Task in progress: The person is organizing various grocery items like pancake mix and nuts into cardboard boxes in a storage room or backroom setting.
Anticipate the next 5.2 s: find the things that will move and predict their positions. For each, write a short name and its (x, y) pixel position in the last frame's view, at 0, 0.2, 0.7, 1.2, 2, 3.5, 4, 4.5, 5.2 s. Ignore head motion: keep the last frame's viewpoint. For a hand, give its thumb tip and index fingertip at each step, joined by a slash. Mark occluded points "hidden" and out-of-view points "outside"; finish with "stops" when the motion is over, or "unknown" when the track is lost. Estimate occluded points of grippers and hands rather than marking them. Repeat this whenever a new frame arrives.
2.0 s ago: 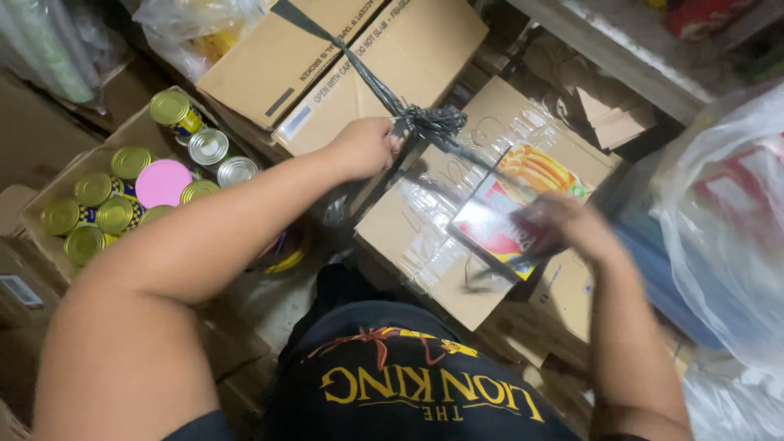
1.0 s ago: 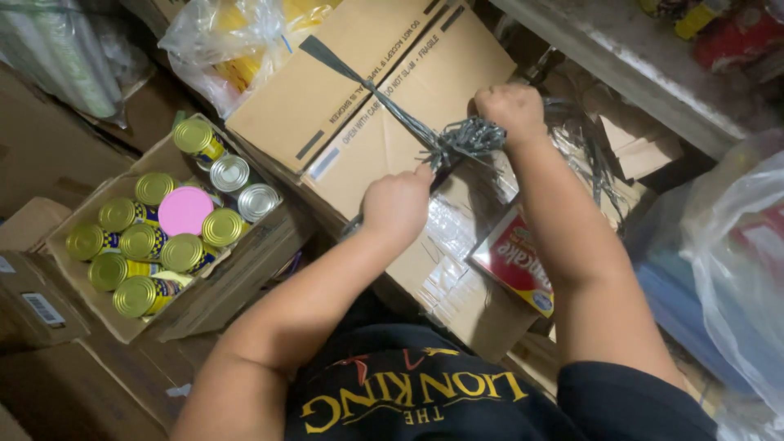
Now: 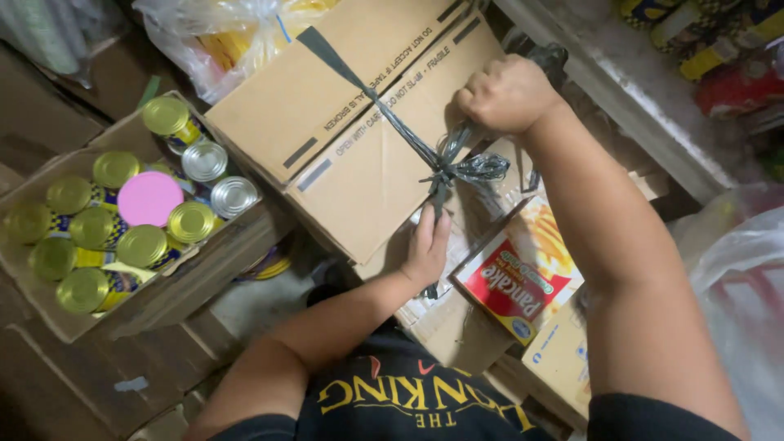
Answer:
dark plastic twine: (451, 169) (459, 167) (460, 170) (461, 188) (449, 166) (431, 171) (414, 169) (425, 140) (395, 54)
left hand: (446, 218)/(446, 211) (447, 223)/(447, 225) (447, 198)/(446, 201) (438, 196)/(441, 191) (424, 179)/(406, 188) (389, 155)/(394, 161) (387, 158)/(395, 160) (383, 160)/(381, 158) (400, 198)/(392, 193)
right hand: (473, 106)/(478, 99) (479, 102)/(487, 99) (526, 206)/(526, 193) (508, 246)/(509, 241) (524, 118)/(530, 113) (530, 205)/(571, 168) (427, 180)/(434, 160) (440, 156)/(442, 148) (408, 71)/(410, 70)

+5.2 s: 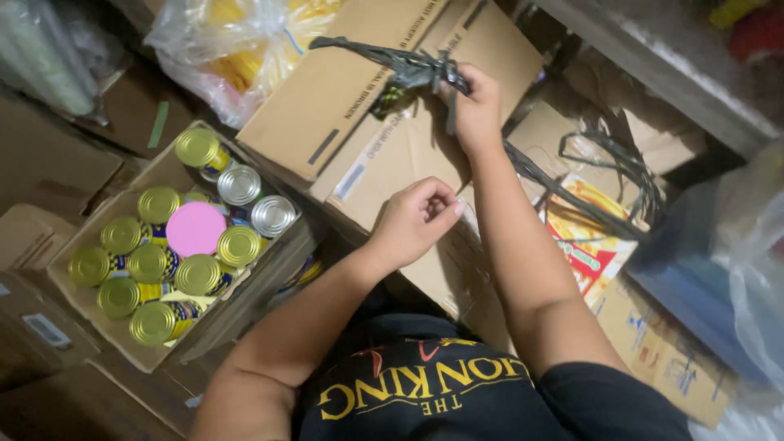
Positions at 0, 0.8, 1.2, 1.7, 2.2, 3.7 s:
dark plastic twine: (426, 72) (431, 79) (451, 91) (456, 111) (455, 123) (503, 133)
left hand: (460, 209)/(451, 206) (396, 85)/(400, 73) (428, 62)/(430, 56) (469, 153)/(470, 142) (475, 171)/(468, 160) (478, 154)/(441, 105)
right hand: (440, 86)/(442, 85) (434, 101)/(444, 61) (447, 117)/(456, 88) (455, 132)/(470, 58) (476, 138)/(477, 141) (536, 157)/(539, 117)

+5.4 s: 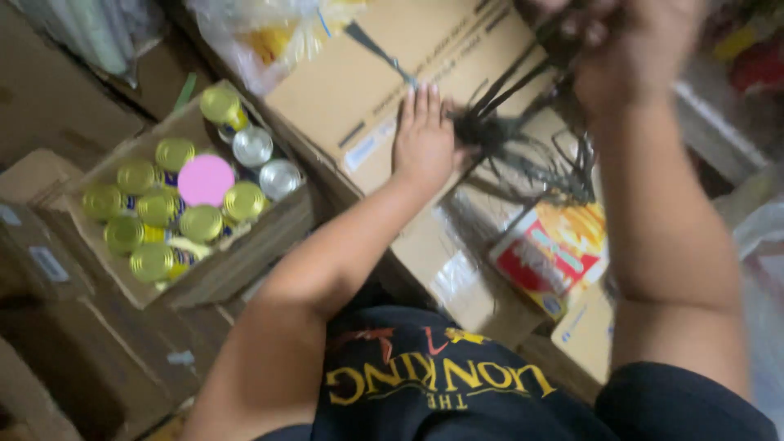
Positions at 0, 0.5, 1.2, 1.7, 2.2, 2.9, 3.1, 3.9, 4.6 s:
dark plastic twine: (485, 130) (425, 86) (440, 117) (442, 125) (446, 125) (433, 120) (436, 113) (436, 115) (451, 120)
left hand: (474, 152)/(443, 99) (472, 158)/(450, 109) (434, 82)/(429, 89) (400, 72)/(409, 88) (396, 77)/(408, 92) (394, 69)/(406, 81) (398, 66)/(412, 83) (399, 73)/(413, 82) (417, 92)/(427, 83)
right hand: outside/(608, 9) outside outside/(382, 4) (453, 199)/(505, 137) (644, 260)/(658, 210) (481, 170)/(505, 152) (463, 164)/(482, 156) (478, 151)/(506, 125) (520, 184)/(514, 181)

